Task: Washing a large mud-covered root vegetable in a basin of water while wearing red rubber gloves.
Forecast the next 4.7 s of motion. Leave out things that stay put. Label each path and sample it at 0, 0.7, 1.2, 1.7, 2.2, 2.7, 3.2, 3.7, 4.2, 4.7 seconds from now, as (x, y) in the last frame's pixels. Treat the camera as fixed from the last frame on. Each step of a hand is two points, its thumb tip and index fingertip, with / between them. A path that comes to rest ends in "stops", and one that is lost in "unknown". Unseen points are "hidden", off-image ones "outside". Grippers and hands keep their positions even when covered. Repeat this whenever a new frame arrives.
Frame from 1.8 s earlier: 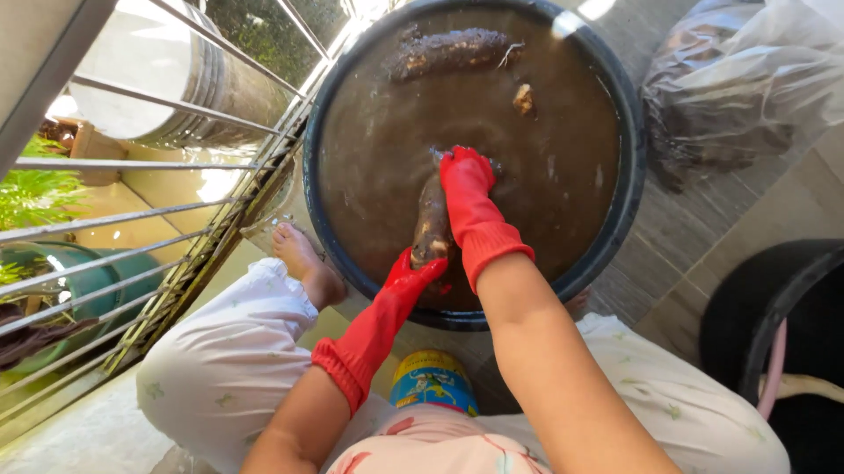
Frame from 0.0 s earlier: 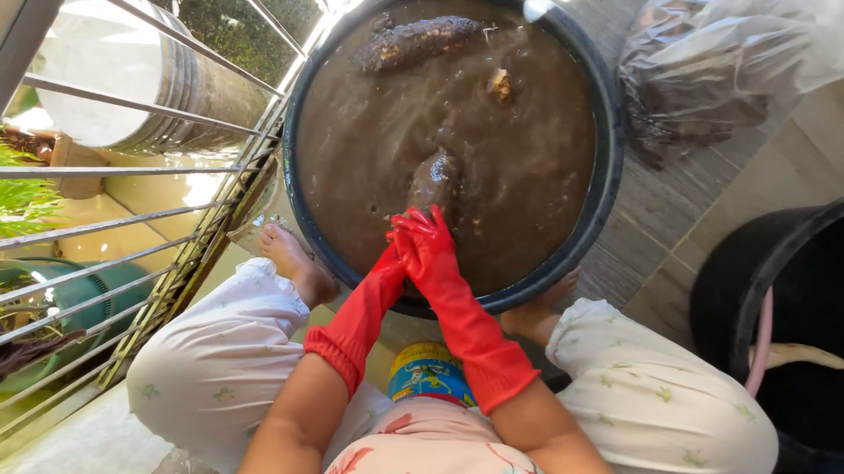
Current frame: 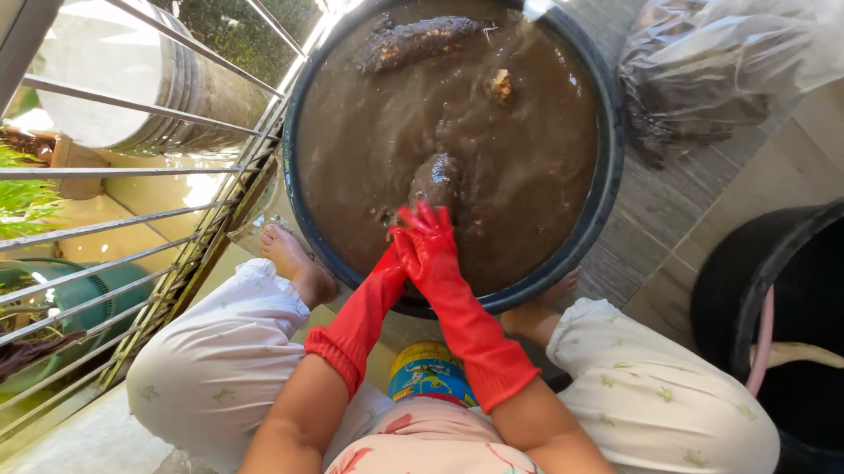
large muddy brown root vegetable: (433, 195) (423, 222) (447, 237) (450, 235) (449, 237) (448, 216) (453, 201) (449, 201) (462, 201) (468, 201)
left hand: (401, 247)/(422, 215) (448, 250)/(427, 237) (424, 235)/(421, 232) (397, 205)/(413, 213) (455, 201)/(447, 176) (457, 237)/(446, 205) (403, 166)/(395, 160) (474, 227)/(483, 219) (458, 183)/(450, 167) (478, 180)/(473, 161)
right hand: (399, 221)/(395, 218) (431, 178)/(438, 165) (452, 228)/(444, 225) (472, 222)/(447, 227) (470, 213)/(447, 225) (472, 218)/(443, 228) (484, 211)/(447, 217) (471, 197)/(455, 197) (459, 199)/(445, 192) (461, 209)/(447, 197)

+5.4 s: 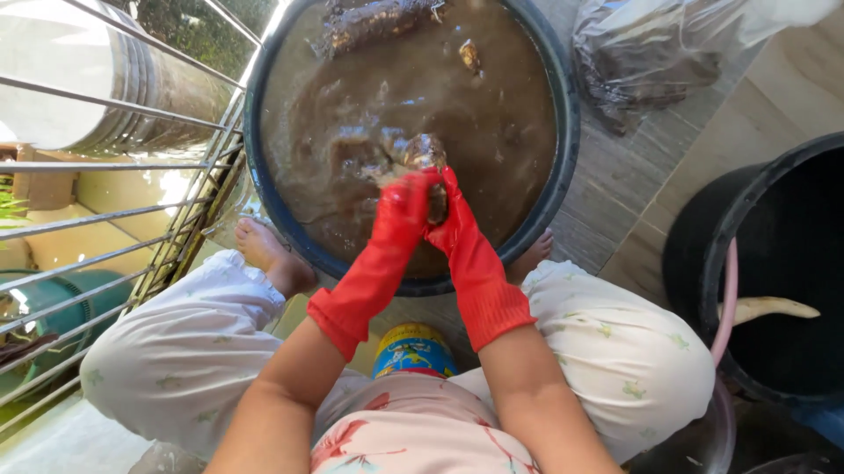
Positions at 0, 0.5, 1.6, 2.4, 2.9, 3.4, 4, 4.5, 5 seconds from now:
large muddy brown root vegetable: (431, 182) (422, 220) (412, 205) (412, 226) (419, 229) (434, 254) (452, 241) (436, 292) (432, 235)
left hand: (429, 184)/(431, 172) (437, 162)/(427, 157) (422, 164)/(414, 162) (426, 158)/(403, 152) (408, 170)/(406, 148) (468, 235)/(441, 175) (437, 244)/(419, 199) (434, 204)/(443, 183) (376, 99)/(396, 97)
right hand: (445, 170)/(424, 180) (431, 203)/(417, 213) (391, 219)/(410, 218) (395, 267)/(428, 209) (397, 280)/(417, 239) (408, 291)/(427, 244) (451, 259)/(458, 216) (468, 300)/(411, 290) (433, 294)/(443, 235)

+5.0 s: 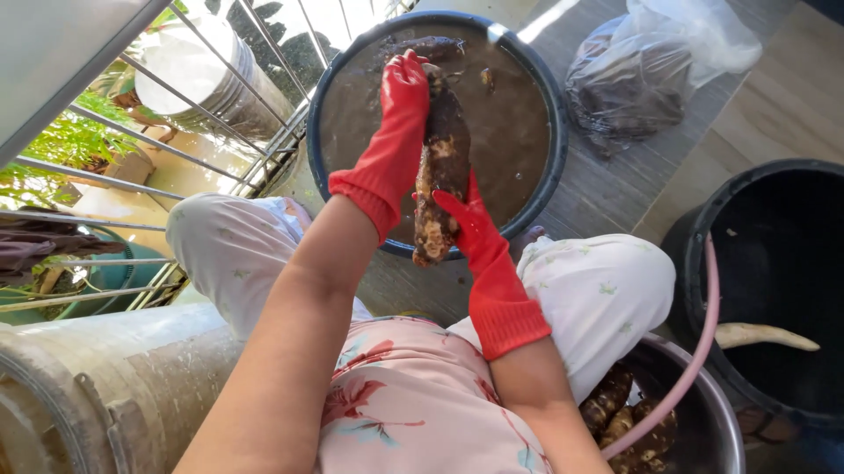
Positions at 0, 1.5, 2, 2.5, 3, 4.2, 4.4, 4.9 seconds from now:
large muddy brown root vegetable: (442, 165) (452, 158) (438, 178) (437, 172) (439, 168) (442, 183) (455, 191) (439, 202)
left hand: (411, 56)/(425, 63) (460, 187)/(425, 143) (459, 140)/(439, 97) (459, 128)/(435, 102) (455, 113)/(424, 112) (389, 140)/(389, 139) (372, 173)/(360, 170) (455, 176)/(457, 156)
right hand: (438, 195)/(450, 161) (471, 174)/(447, 162) (415, 223)/(437, 172) (413, 219)/(450, 169) (417, 227)/(462, 168) (418, 203)/(462, 177) (431, 201)/(476, 184) (433, 209)/(467, 187)

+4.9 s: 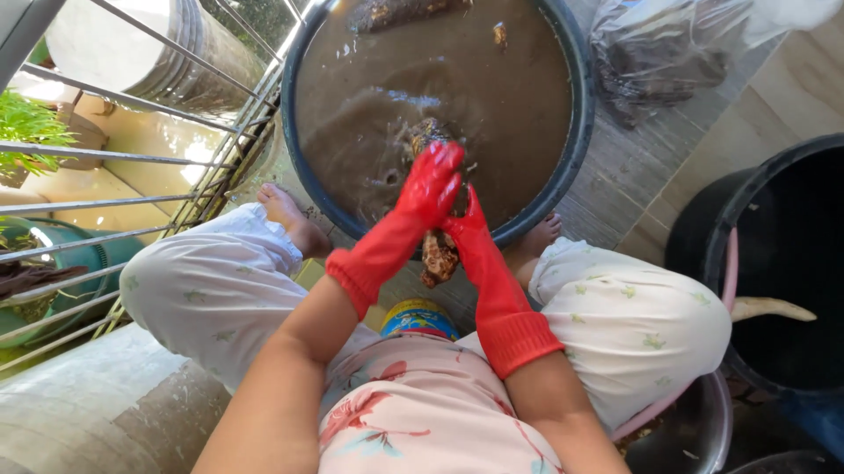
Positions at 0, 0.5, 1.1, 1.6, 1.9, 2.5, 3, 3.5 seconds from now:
large muddy brown root vegetable: (439, 204) (442, 209) (454, 208) (441, 209) (440, 209) (458, 185) (473, 184) (463, 177)
left hand: (457, 172)/(460, 149) (471, 173)/(465, 147) (397, 178)/(385, 158) (465, 141)/(451, 123) (430, 105)/(437, 111) (454, 158)/(429, 153) (386, 151)/(390, 160) (471, 184)/(460, 152)
right hand: (434, 218)/(471, 184) (421, 224)/(468, 179) (434, 216)/(473, 191) (422, 225)/(469, 178) (426, 232)/(456, 185) (453, 182)/(462, 171) (488, 176)/(465, 182) (485, 169)/(457, 172)

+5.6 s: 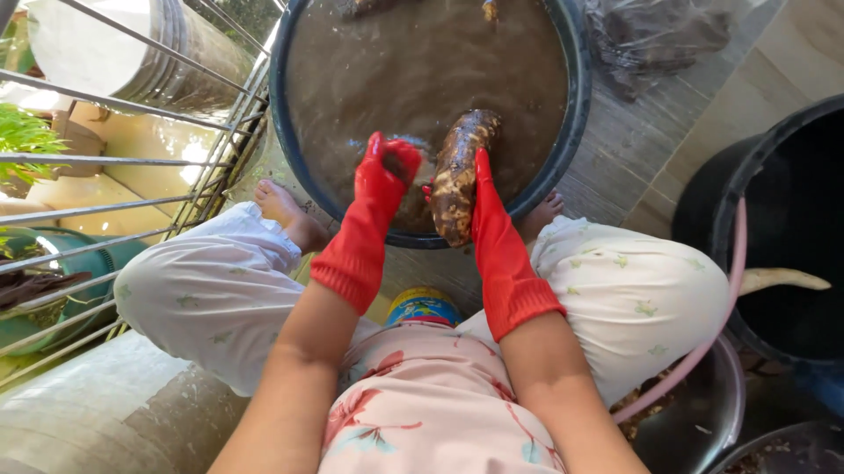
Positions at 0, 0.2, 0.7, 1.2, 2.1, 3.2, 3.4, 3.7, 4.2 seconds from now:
left hand: (377, 138)/(400, 156) (458, 207)/(469, 185) (438, 175)/(418, 147) (429, 199)/(435, 168) (452, 215)/(448, 165) (370, 179)/(354, 164) (378, 154)/(397, 152) (470, 190)/(491, 177) (489, 179)/(490, 161)
right hand: (488, 168)/(449, 167) (480, 154)/(445, 162) (457, 148)/(423, 154) (511, 163)/(449, 157) (498, 153)/(453, 157) (502, 146)/(458, 155) (499, 140)/(459, 151) (498, 137)/(465, 157) (509, 132)/(478, 146)

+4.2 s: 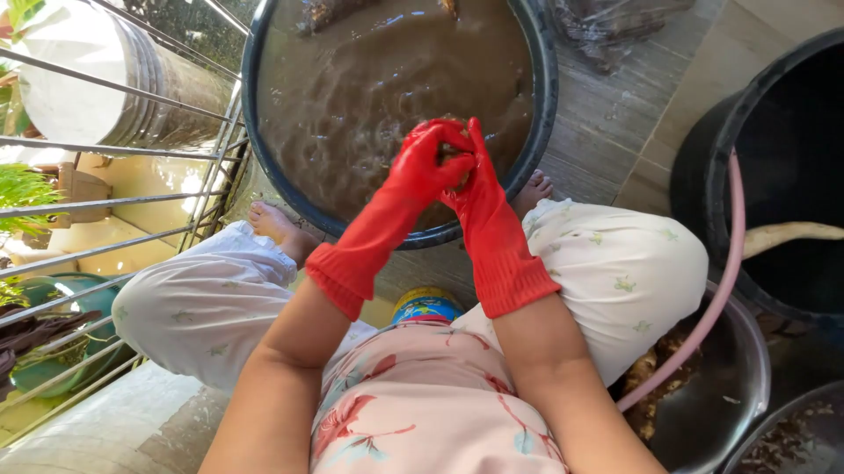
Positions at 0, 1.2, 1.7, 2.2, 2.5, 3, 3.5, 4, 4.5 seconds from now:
large muddy brown root vegetable: (451, 155) (455, 148) (434, 170) (407, 202) (417, 198) (426, 173) (448, 173) (444, 165) (420, 179)
left hand: (469, 163)/(468, 146) (366, 137)/(379, 140) (436, 157)/(430, 140) (381, 111)/(395, 123) (358, 85)/(382, 88) (383, 87)/(383, 80) (382, 147)/(376, 141) (446, 153)/(453, 152) (406, 97)/(376, 98)
right hand: (480, 113)/(452, 132) (486, 118)/(445, 132) (445, 144)/(419, 145) (426, 202)/(392, 215) (464, 200)/(396, 215) (434, 196)/(442, 155) (477, 155)/(440, 170) (470, 153)/(433, 160) (452, 171)/(408, 191)

